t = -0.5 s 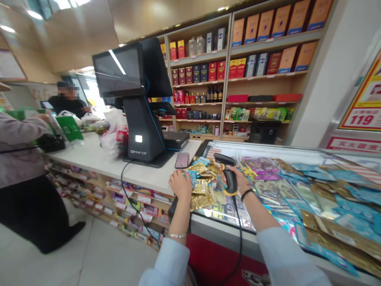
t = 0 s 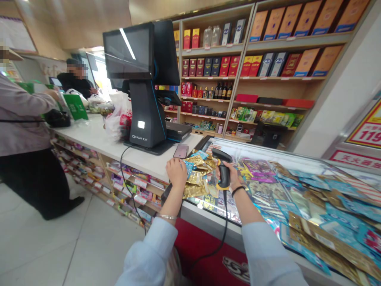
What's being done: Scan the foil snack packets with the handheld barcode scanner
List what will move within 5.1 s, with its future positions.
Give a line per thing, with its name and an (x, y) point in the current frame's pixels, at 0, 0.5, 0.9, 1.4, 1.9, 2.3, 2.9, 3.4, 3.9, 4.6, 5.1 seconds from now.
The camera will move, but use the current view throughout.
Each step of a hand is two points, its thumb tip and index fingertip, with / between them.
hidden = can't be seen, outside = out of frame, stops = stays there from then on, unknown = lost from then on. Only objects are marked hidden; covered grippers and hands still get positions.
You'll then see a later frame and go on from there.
black and yellow barcode scanner: (223, 167) (223, 168) (223, 168) (226, 168) (227, 167) (227, 166) (230, 165) (312, 164) outside outside outside
small blue foil snack packet: hidden hidden hidden hidden hidden hidden hidden hidden hidden (291, 204) (290, 186)
left hand: (181, 161)/(180, 161) (181, 160)/(181, 160) (182, 160)/(181, 160) (183, 160)/(184, 159) (184, 160)/(186, 160) (184, 160)/(185, 160) (184, 160)/(185, 161) (216, 151)/(217, 154) (302, 189)/(295, 188) unknown
right hand: (223, 162)/(219, 166) (221, 163)/(219, 169) (221, 163)/(217, 167) (224, 163)/(220, 168) (227, 162)/(222, 164) (228, 162)/(222, 164) (230, 160)/(225, 162) (316, 158)/(299, 155) outside outside outside/(376, 195)

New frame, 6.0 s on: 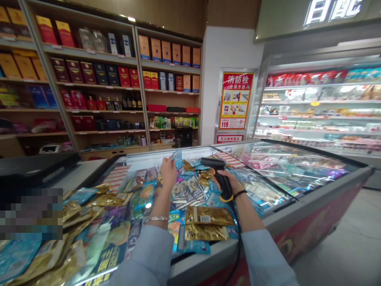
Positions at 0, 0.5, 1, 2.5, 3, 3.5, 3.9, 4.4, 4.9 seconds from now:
black and yellow barcode scanner: (221, 176) (221, 175) (184, 174) (122, 197) (129, 192) (149, 174) (206, 165) (213, 171) (212, 172)
small blue foil snack packet: (177, 160) (178, 160) (125, 160) (90, 195) (94, 193) (69, 206) stops
left hand: (173, 162)/(175, 157) (174, 162)/(174, 153) (110, 165)/(120, 158) (73, 194)/(74, 193) (77, 193)/(78, 194) (98, 173)/(96, 166) (176, 175)/(176, 170) (180, 184)/(182, 181) (186, 183)/(187, 178)
right hand: (218, 172)/(211, 174) (220, 170)/(212, 172) (183, 167)/(176, 172) (122, 184)/(119, 197) (127, 183)/(125, 194) (149, 166)/(143, 172) (206, 158)/(200, 162) (213, 165)/(208, 169) (211, 165)/(206, 169)

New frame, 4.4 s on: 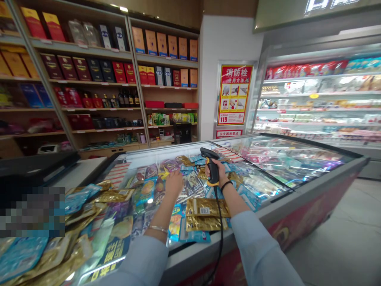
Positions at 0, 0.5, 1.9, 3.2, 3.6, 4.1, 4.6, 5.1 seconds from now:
small blue foil snack packet: hidden (191, 172) (189, 175) hidden hidden (169, 154) (167, 153) (169, 168)
right hand: (212, 159)/(207, 163) (210, 160)/(206, 163) (210, 160)/(205, 164) (210, 159)/(206, 163) (208, 159)/(205, 164) (206, 164)/(205, 168) (207, 165)/(205, 168) (216, 159)/(211, 162)

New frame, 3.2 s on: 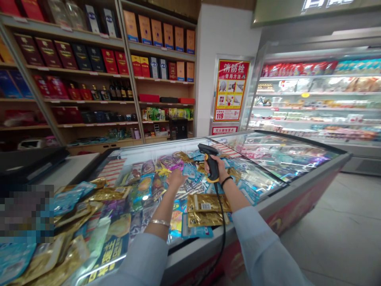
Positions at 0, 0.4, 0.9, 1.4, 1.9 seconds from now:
black and yellow barcode scanner: (211, 162) (211, 161) (211, 165) (212, 166) (220, 161)
small blue foil snack packet: hidden hidden (169, 149) (166, 149) (168, 164)

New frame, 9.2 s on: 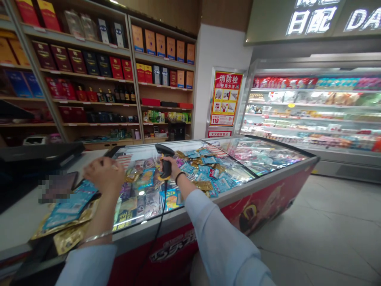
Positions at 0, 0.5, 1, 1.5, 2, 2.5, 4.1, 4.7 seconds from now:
black and yellow barcode scanner: (166, 161) (213, 163) (216, 164) (218, 165) (218, 168) (208, 155) hidden (123, 179)
small blue foil snack packet: hidden (189, 168) (187, 164) (187, 154) (189, 155) (155, 134) (86, 187) (99, 183)
left hand: (118, 162)/(114, 161) (184, 162)/(180, 161) (189, 169)/(181, 161) (187, 160)/(179, 147) (187, 159)/(178, 147) (155, 140)/(134, 128) (84, 188)/(74, 189) (98, 183)/(93, 181)
right hand: (163, 156)/(160, 160) (210, 158)/(208, 161) (214, 161)/(210, 162) (216, 162)/(213, 164) (215, 163)/(212, 165) (207, 150)/(201, 153) unknown

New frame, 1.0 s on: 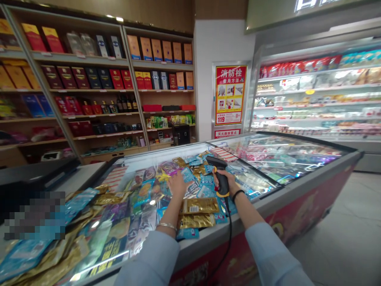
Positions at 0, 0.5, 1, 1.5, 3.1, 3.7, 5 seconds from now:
black and yellow barcode scanner: (220, 175) (223, 178) (224, 181) (205, 168) hidden (104, 203) (200, 158)
small blue foil snack packet: (187, 175) (184, 164) (186, 164) (135, 145) (60, 216) (78, 209) (106, 213)
left hand: (189, 181)/(179, 172) (185, 171)/(174, 156) (184, 170)/(174, 156) (137, 152)/(108, 140) (54, 219)/(46, 219) (74, 211)/(71, 207) (162, 170)/(161, 169)
right hand: (217, 171)/(213, 172) (220, 173)/(216, 175) (219, 175)/(216, 178) (202, 162)/(195, 165) unknown

